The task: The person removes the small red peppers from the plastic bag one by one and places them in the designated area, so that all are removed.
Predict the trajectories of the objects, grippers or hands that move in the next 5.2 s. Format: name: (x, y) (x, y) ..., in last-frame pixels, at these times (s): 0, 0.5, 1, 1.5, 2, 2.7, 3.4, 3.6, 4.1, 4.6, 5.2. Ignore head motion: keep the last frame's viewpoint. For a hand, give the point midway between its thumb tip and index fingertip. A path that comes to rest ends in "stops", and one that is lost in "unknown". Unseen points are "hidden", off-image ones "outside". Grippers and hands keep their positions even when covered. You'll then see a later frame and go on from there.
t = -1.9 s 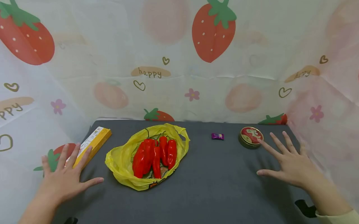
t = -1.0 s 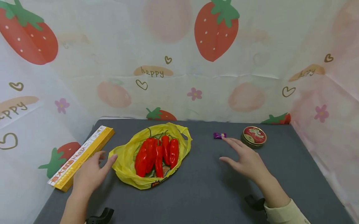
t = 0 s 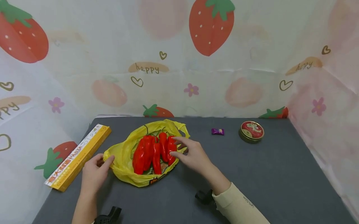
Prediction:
small red pepper: (148, 151) (148, 151) (148, 151) (148, 151) (154, 146) (187, 146) (226, 150) (234, 150) (258, 157) (275, 162) (282, 165)
right hand: (170, 144) (156, 140) (148, 135) (147, 135) (156, 129) (186, 129) (223, 132) (232, 132) (251, 138) (265, 144) (270, 147)

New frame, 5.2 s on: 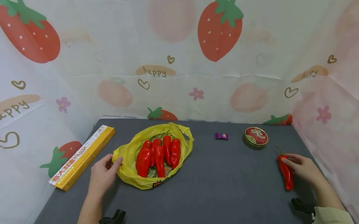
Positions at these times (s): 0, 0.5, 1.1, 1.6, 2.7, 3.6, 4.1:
small red pepper: (286, 172) (291, 177) (285, 176) (289, 176) stops
right hand: (274, 154) (278, 156) (275, 158) (276, 157) (252, 140) (203, 140) (183, 139)

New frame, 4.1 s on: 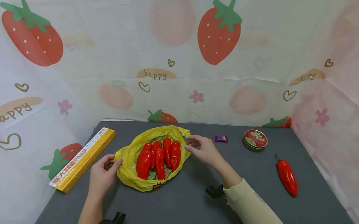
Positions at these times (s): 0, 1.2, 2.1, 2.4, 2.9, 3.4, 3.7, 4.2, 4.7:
small red pepper: (176, 154) (175, 155) (173, 150) (183, 149) (209, 149) (228, 154) (238, 154) (257, 161) (273, 170)
right hand: (183, 141) (171, 143) (171, 138) (179, 136) (203, 137) (221, 139) (230, 140) (248, 145) (263, 154)

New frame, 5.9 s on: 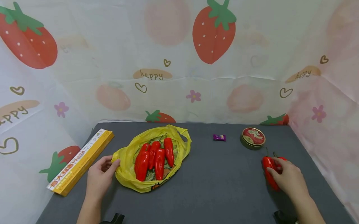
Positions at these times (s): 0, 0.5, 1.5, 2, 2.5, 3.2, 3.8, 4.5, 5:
right hand: (260, 160) (262, 164) (245, 151) (229, 146) (214, 143) (195, 138) (180, 138) (165, 137) (164, 140)

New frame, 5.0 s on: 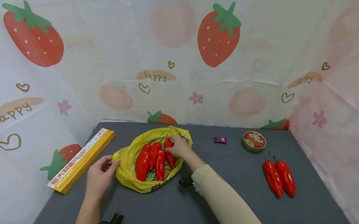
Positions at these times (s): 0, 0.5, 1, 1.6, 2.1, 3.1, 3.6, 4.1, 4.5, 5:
small red pepper: (170, 153) (170, 151) (174, 149) (188, 149) (204, 152) (244, 159) (259, 170) (262, 176) stops
right hand: (165, 141) (165, 137) (169, 136) (184, 136) (199, 138) (237, 144) (250, 155) (252, 162) stops

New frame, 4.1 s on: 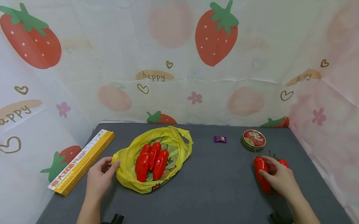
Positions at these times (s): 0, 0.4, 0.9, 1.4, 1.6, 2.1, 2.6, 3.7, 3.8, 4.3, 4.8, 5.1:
right hand: (252, 160) (252, 162) (254, 162) (241, 155) (234, 152) (216, 147) (201, 145) (173, 145) (172, 146) (164, 149) (161, 152) (161, 151)

